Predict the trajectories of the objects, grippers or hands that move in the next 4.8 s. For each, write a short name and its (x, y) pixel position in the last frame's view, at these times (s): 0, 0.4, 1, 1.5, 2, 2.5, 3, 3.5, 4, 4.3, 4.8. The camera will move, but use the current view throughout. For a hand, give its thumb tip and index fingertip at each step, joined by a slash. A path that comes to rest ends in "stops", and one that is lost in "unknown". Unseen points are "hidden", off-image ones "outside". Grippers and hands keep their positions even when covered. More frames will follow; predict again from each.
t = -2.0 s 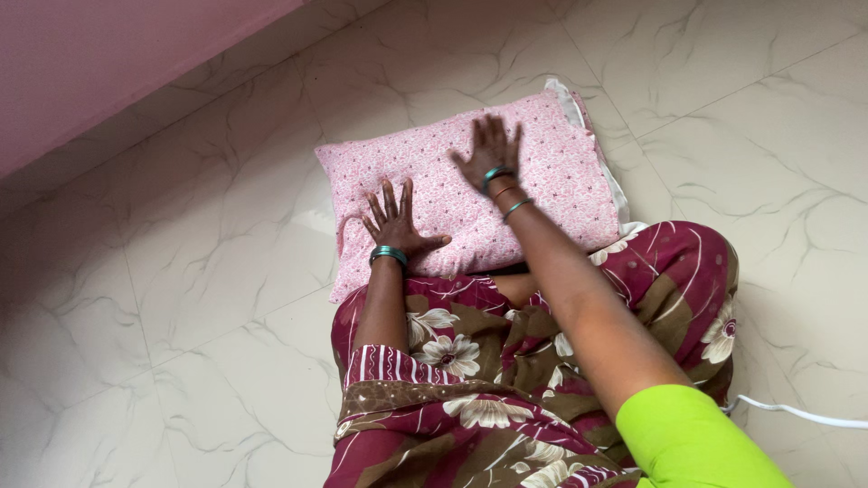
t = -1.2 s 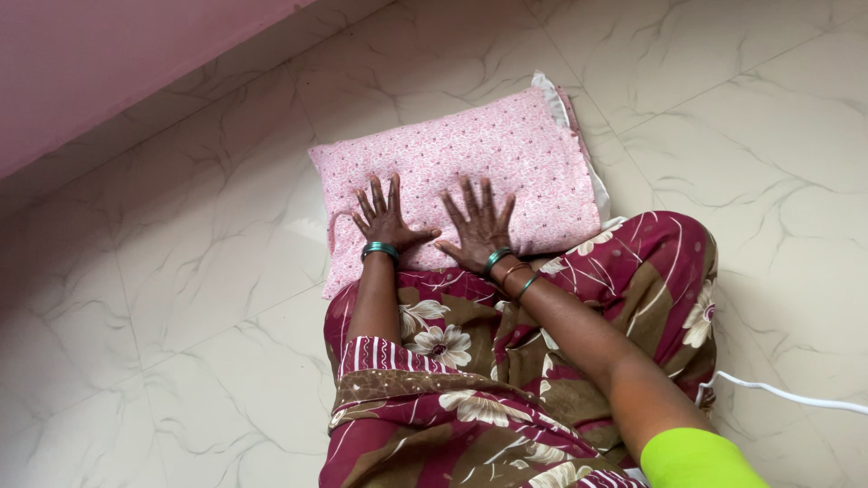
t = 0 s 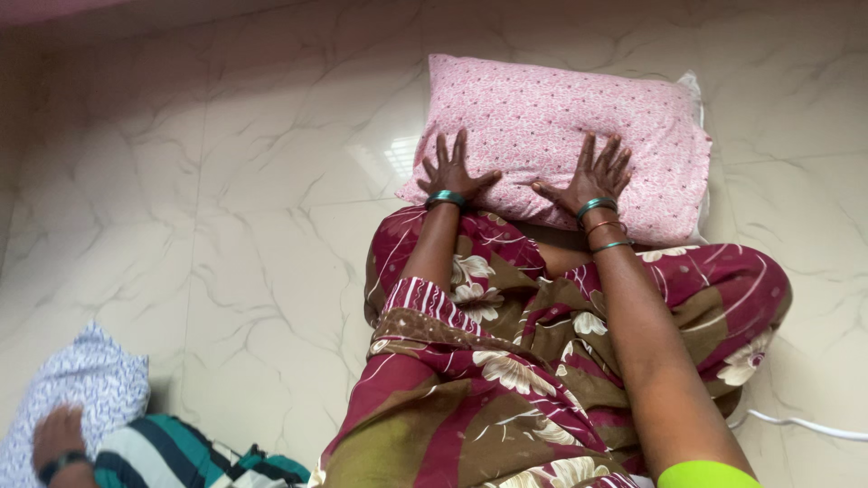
pink floral pillow: (559, 146) (559, 146) (597, 140) (614, 127) (615, 135) (662, 115) (704, 138) (750, 162) (813, 158) stops
blue and white patterned pillowcase: (79, 404) (79, 404) (79, 404) (79, 404) (79, 404) (282, 243) (257, 247) (291, 148) (481, 103) (498, 100) (526, 100)
left hand: (502, 178)/(461, 130) (500, 176)/(461, 128) (496, 173)/(461, 122) (495, 160)/(462, 112) (474, 147)/(461, 129) (290, 285)/(253, 290) (122, 386)/(109, 389) (278, 182)/(250, 175) (496, 153)/(438, 152) (486, 141)/(455, 142) (452, 91)/(454, 89)
right hand: (531, 188)/(594, 130) (540, 184)/(606, 131) (547, 191)/(607, 140) (551, 200)/(603, 141) (553, 204)/(608, 140) (601, 169)/(676, 125) unknown

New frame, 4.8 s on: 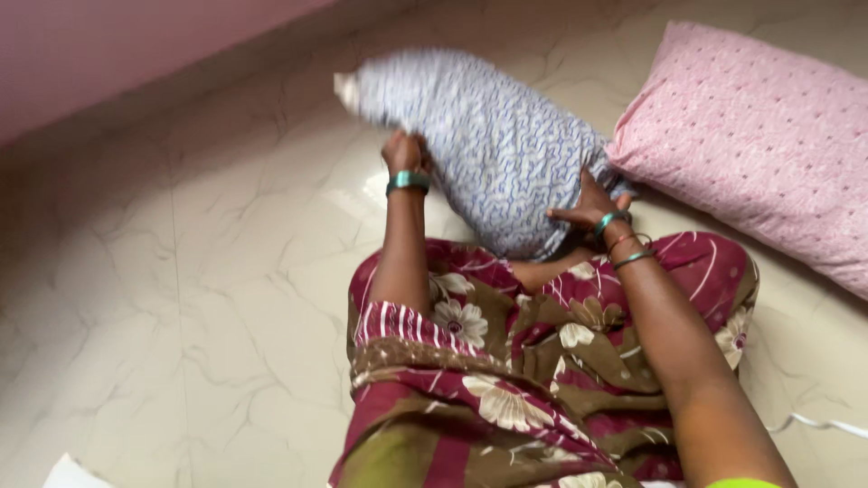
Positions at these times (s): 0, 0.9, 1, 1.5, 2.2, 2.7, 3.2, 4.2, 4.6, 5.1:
blue and white patterned pillowcase: (491, 149) (472, 130) (464, 130) (481, 121) (460, 162) (454, 163) (446, 158) (373, 190) (414, 164) (456, 143)
white pillow: hidden hidden hidden (597, 93) (574, 157) (569, 157) (535, 143) (457, 168) (534, 135) (586, 119)
left hand: (413, 139)/(415, 137) (457, 163)/(431, 159) (442, 142)/(421, 137) (429, 216)/(439, 191) (404, 195)/(387, 182) (406, 200)/(390, 182) (414, 185)/(403, 168) (345, 92)/(353, 112) (345, 184)/(311, 198) (363, 175)/(360, 188)
right hand: (550, 216)/(582, 168) (555, 191)/(571, 170) (559, 185)/(575, 165) (659, 153)/(646, 147) (572, 174)/(587, 165) (551, 176)/(566, 175) (528, 184)/(543, 143) (522, 210)/(505, 179) (539, 177)/(567, 161) (575, 146)/(581, 140)

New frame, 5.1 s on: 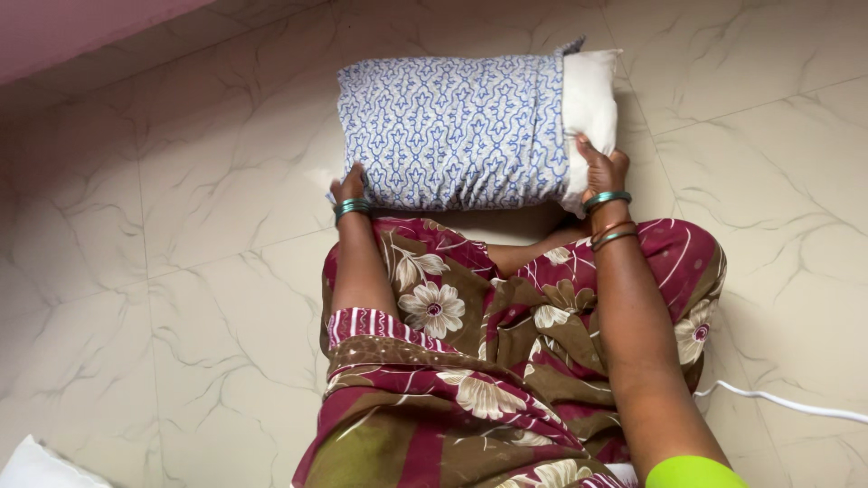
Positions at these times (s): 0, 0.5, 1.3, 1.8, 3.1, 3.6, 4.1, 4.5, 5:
blue and white patterned pillowcase: (454, 133) (468, 132) (485, 170) (486, 159) (485, 145) (504, 144) (531, 153) (440, 155) (447, 154)
white pillow: (589, 115) (602, 115) (626, 169) (630, 152) (655, 146) (672, 154) (660, 159) (639, 163) (595, 149)
left hand: (358, 160)/(353, 174) (344, 162)/(355, 174) (367, 143)/(348, 141) (417, 141)/(381, 139) (372, 142)/(381, 130) (377, 132)/(398, 96) (405, 119)/(406, 120) (192, 97)/(226, 121) (369, 151)/(365, 180)
right hand: (576, 143)/(582, 136) (598, 137)/(604, 140) (651, 123)/(688, 110) (618, 123)/(662, 113) (652, 143)/(671, 117) (673, 138)/(693, 106) (671, 135)/(673, 121) (688, 128)/(674, 134) (617, 139)/(658, 140)

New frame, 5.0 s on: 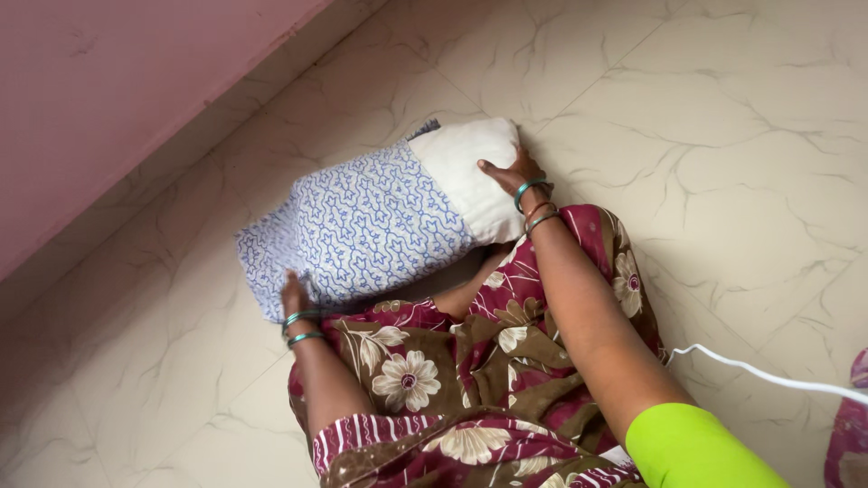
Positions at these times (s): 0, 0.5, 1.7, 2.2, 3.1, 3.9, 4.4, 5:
blue and white patterned pillowcase: (359, 230) (358, 226) (350, 250) (378, 240) (355, 246) (335, 265) (358, 231) (341, 227)
white pillow: (471, 176) (466, 174) (470, 190) (471, 196) (468, 196) (446, 192) (439, 181) (429, 171)
left hand: (282, 267)/(294, 292) (290, 266)/(310, 270) (330, 238)/(294, 237) (314, 238)/(310, 228) (275, 264)/(283, 258) (233, 300)/(246, 304) (308, 261)/(289, 292) (260, 272)/(270, 287)
right hand: (481, 162)/(517, 144) (474, 164)/(500, 156) (499, 139)/(533, 111) (495, 155)/(510, 141) (506, 181)/(503, 156) (525, 148)/(529, 136) (499, 157)/(557, 139) (515, 124)/(527, 112)

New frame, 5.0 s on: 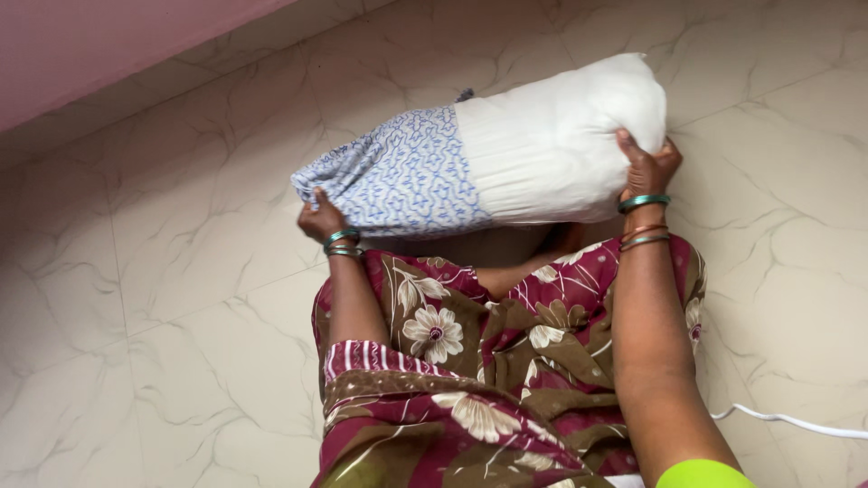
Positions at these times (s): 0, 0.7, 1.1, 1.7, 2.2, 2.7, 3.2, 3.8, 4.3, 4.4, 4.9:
blue and white patterned pillowcase: (400, 176) (239, 201) (325, 97) (495, 182) (502, 178) (511, 239) (525, 228) (501, 225) (503, 23) (510, 27) (507, 138)
white pillow: (542, 146) (486, 185) (469, 179) (484, 129) stops
left hand: (314, 189)/(317, 207) (82, 187)/(116, 202) (296, 34)/(267, 13) (433, 203)/(417, 165) (403, 194)/(399, 197) (410, 195)/(398, 183) (460, 218)/(436, 203) (369, 194)/(360, 193) (127, 6)/outside (202, 93)/(191, 88) (378, 175)/(374, 176)
right hand: (619, 136)/(635, 129) (586, 146)/(600, 142) (561, 160)/(604, 149) (625, 142)/(631, 137) (671, 143)/(666, 145) (693, 148)/(683, 145) (695, 132)/(682, 134) (707, 130)/(698, 140) (754, 51)/(748, 70) (747, 75)/(742, 89) (690, 146)/(683, 148)

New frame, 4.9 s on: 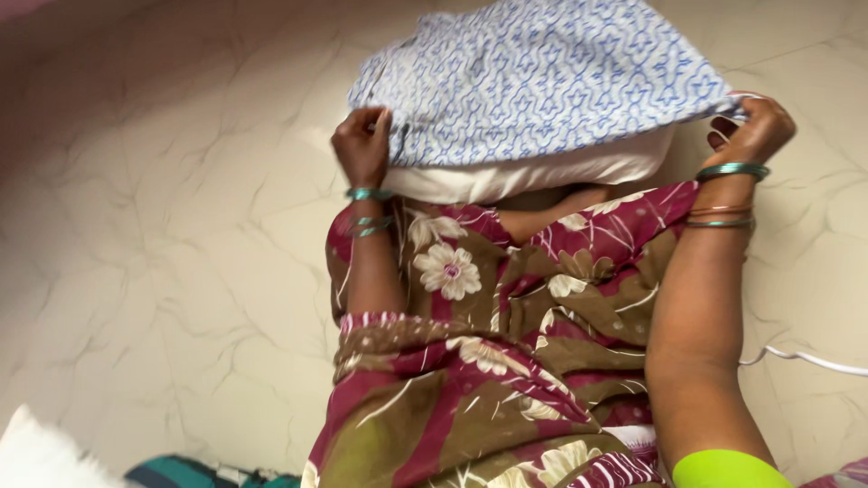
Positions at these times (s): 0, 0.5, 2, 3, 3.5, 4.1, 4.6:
blue and white patterned pillowcase: (536, 84) (528, 83) (517, 84) (516, 106) stops
left hand: (388, 118)/(383, 118) (421, 119)/(398, 123) (253, 27)/(269, 54) (354, 145)/(342, 130) (466, 133)/(433, 90) (460, 162)/(426, 114) (483, 140)/(471, 94)
right hand: (742, 107)/(734, 108) (744, 107)/(731, 101) outside (702, 92)/(718, 76) (552, 101)/(589, 63) (538, 124)/(571, 84) (536, 122)/(570, 82)

